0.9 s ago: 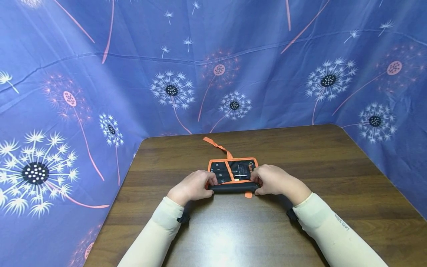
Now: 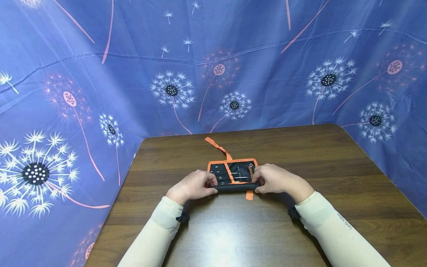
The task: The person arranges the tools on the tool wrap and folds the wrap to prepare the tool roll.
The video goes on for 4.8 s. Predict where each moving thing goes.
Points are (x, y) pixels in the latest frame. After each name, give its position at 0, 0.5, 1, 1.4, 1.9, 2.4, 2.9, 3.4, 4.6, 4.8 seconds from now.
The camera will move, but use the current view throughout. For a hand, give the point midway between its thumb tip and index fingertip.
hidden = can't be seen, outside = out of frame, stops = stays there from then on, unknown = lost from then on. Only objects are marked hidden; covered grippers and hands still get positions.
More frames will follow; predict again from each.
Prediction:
black tool wrap with orange trim: (234, 178) (233, 178) (233, 182) (234, 184) (234, 184) (234, 184) (233, 184) (234, 187) stops

